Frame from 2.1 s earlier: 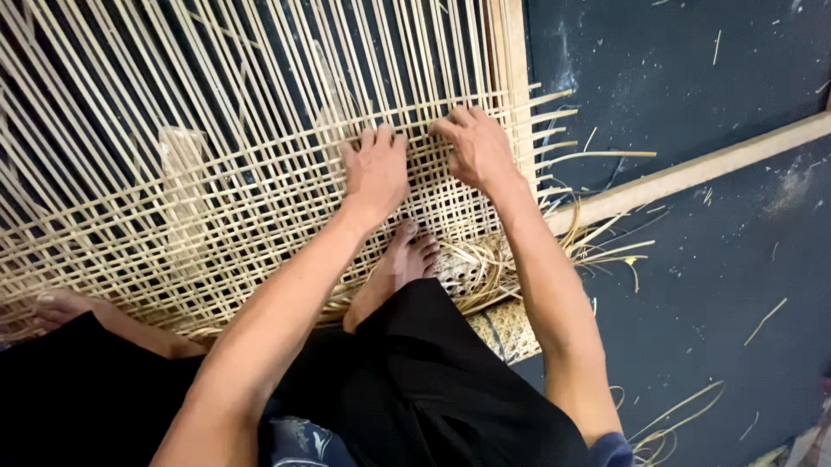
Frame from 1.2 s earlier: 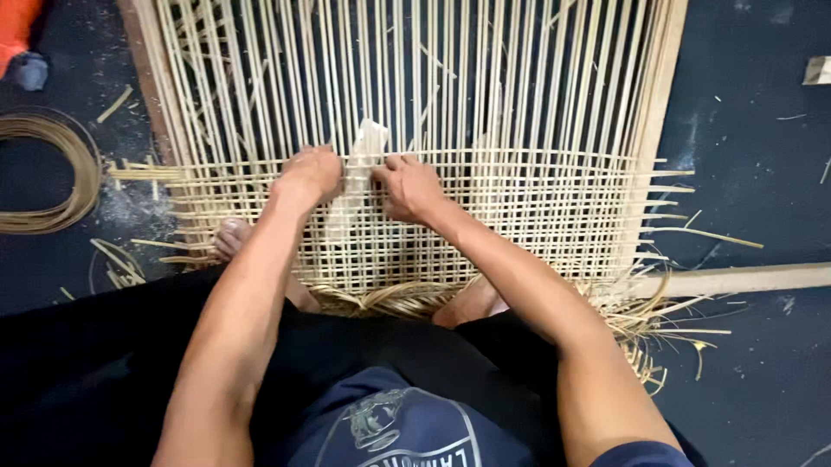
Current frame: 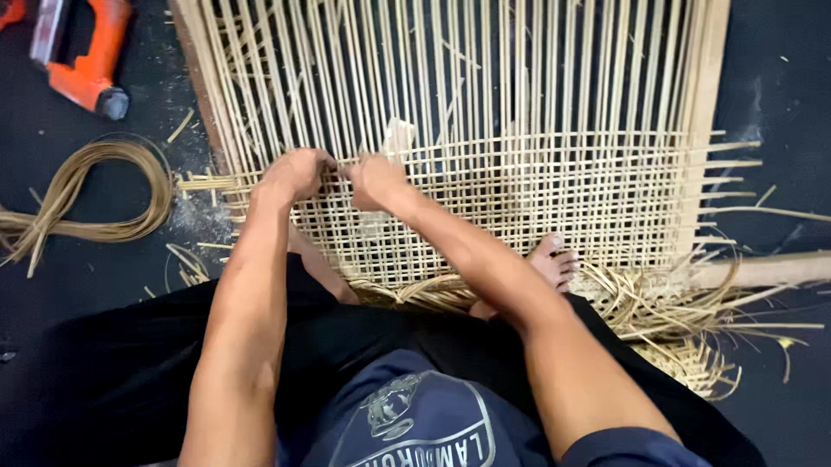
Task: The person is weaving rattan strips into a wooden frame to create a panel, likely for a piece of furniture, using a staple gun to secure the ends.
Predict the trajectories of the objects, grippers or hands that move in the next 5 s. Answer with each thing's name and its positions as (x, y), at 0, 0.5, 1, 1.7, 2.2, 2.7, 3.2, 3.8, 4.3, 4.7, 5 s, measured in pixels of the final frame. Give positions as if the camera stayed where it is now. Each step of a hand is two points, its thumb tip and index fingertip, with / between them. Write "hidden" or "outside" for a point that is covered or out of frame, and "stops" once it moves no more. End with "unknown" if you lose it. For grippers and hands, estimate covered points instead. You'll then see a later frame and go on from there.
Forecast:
thin rattan weft strip: (448, 144) (471, 142) (472, 142) (504, 140) (548, 143) (575, 145) (561, 143) (487, 146) (520, 145) (545, 146) (478, 151)
left hand: (316, 179)/(336, 171) (344, 188)/(359, 176) (417, 173)/(420, 167) (501, 169)/(511, 160) (524, 166)/(532, 162) (570, 168)/(585, 163) (597, 159)/(612, 153) (435, 172)/(442, 159) (553, 165)/(562, 140) (568, 159)/(580, 147) (470, 115)/(476, 114)
right hand: (364, 182)/(357, 176) (416, 179)/(400, 163) (468, 168)/(459, 157) (588, 184)/(565, 163) (575, 160)/(557, 153) (664, 161)/(619, 150) (684, 149)/(655, 148) (518, 158)/(495, 151) (626, 152)/(593, 140) (697, 152)/(658, 135) (636, 156)/(628, 147)

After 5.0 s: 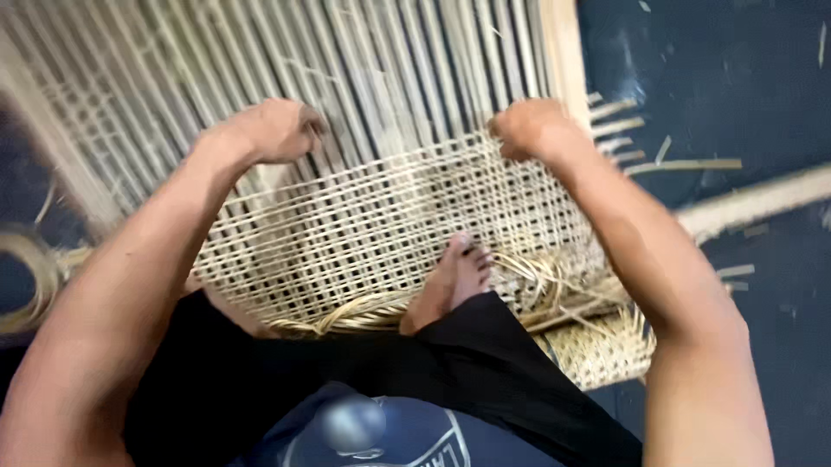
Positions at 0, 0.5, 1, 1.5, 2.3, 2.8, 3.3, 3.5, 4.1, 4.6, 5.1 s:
long loose rattan strip: hidden hidden hidden hidden hidden (17, 258) outside outside outside outside outside
thin rattan weft strip: (338, 174) (303, 184) (259, 198) (245, 199) (260, 194) stops
left hand: (312, 141)/(328, 136) (214, 207)/(223, 203) (156, 214)/(162, 224) (139, 236)/(149, 230) (62, 286)/(47, 283) outside unknown
right hand: (504, 145)/(498, 136) (317, 200)/(300, 189) (241, 225)/(232, 217) (198, 243)/(180, 234) (185, 250)/(162, 229) (71, 234)/(71, 234) (96, 200)/(106, 198) (75, 222)/(88, 222) (60, 243)/(87, 219) (86, 236)/(101, 216) (74, 220)/(81, 199)

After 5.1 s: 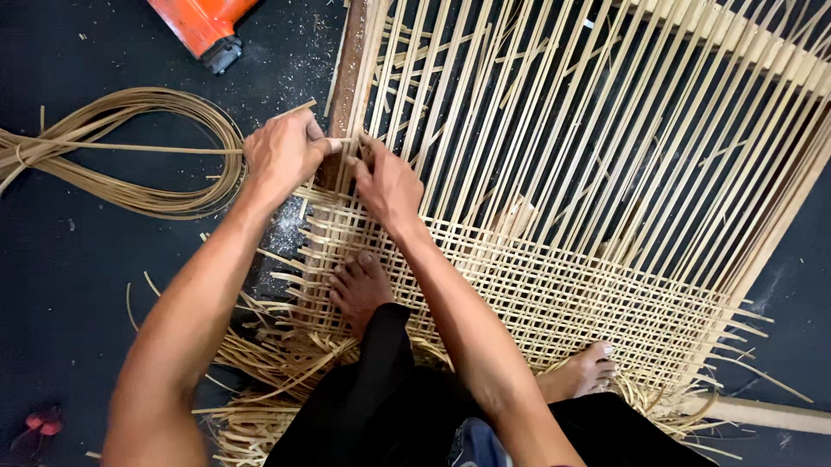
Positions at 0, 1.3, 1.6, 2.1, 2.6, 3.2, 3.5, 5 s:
long loose rattan strip: (223, 150) (230, 144) (240, 140) (234, 147) (245, 145) (262, 146) (281, 148) (345, 149)
left hand: (331, 146)/(323, 146) (322, 149)/(324, 147) (333, 153)/(334, 149) (318, 152)/(318, 156) (309, 152)/(310, 151) (328, 157)/(330, 152) (319, 151)/(320, 152) (329, 145)/(323, 145)
right hand: (352, 165)/(360, 145) (389, 150)/(395, 152) (404, 154)/(408, 153) (412, 152)/(412, 149) (419, 159)/(422, 157) (434, 165)/(445, 160) (432, 157)/(442, 156) (490, 165)/(497, 164)

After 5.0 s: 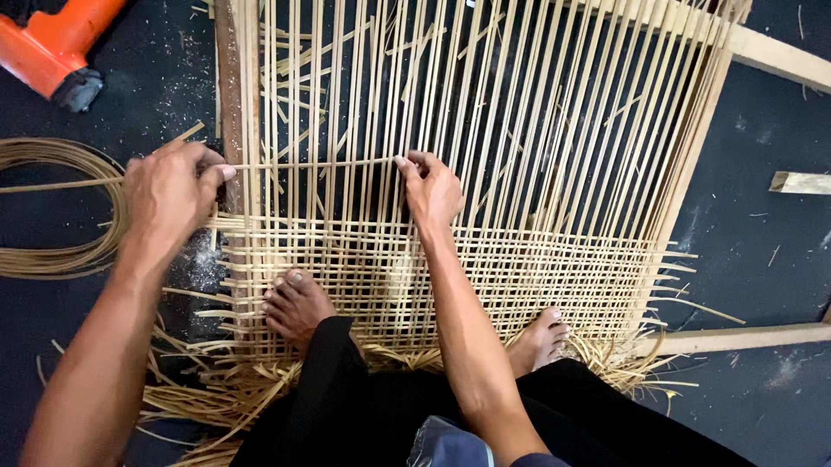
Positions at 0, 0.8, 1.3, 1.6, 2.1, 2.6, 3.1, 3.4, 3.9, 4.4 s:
long loose rattan strip: (241, 167) (232, 163) (252, 161) (263, 157) (265, 158) (278, 160) (287, 161) (290, 161) (306, 161) (316, 160)
left hand: (222, 165)/(217, 167) (195, 167)/(203, 170) (219, 163)/(216, 163) (231, 161)/(226, 160) (233, 161)/(224, 161) (243, 164)/(234, 165) (240, 162)/(235, 163) (233, 163)/(220, 160) (250, 161)/(242, 160) (238, 162)/(231, 163)
right hand: (403, 157)/(411, 155) (394, 150)/(411, 145) (417, 153)/(430, 152) (427, 160)/(434, 158) (437, 155)/(448, 147) (456, 161)/(462, 163) (468, 161)/(474, 166) (471, 157)/(479, 152) (485, 167)/(487, 175) (498, 170)/(499, 169)

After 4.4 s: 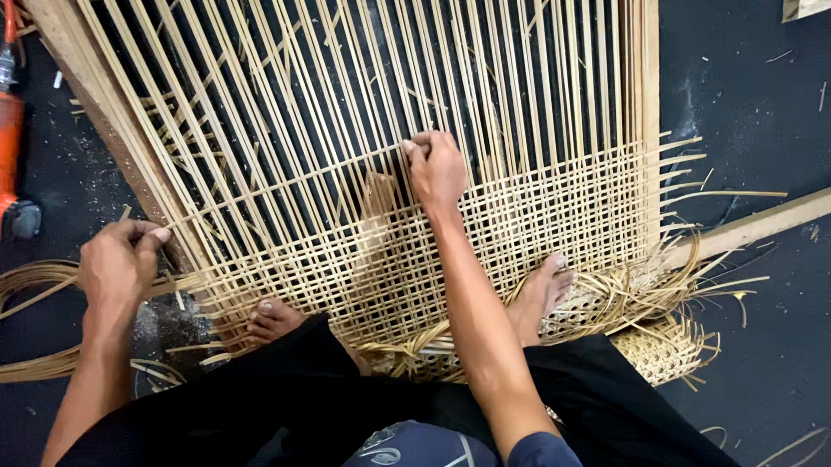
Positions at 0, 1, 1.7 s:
long loose rattan strip: (221, 205) (237, 201) (242, 196)
right hand: (411, 140)/(413, 138) (413, 132)/(420, 133) (421, 133)/(434, 137)

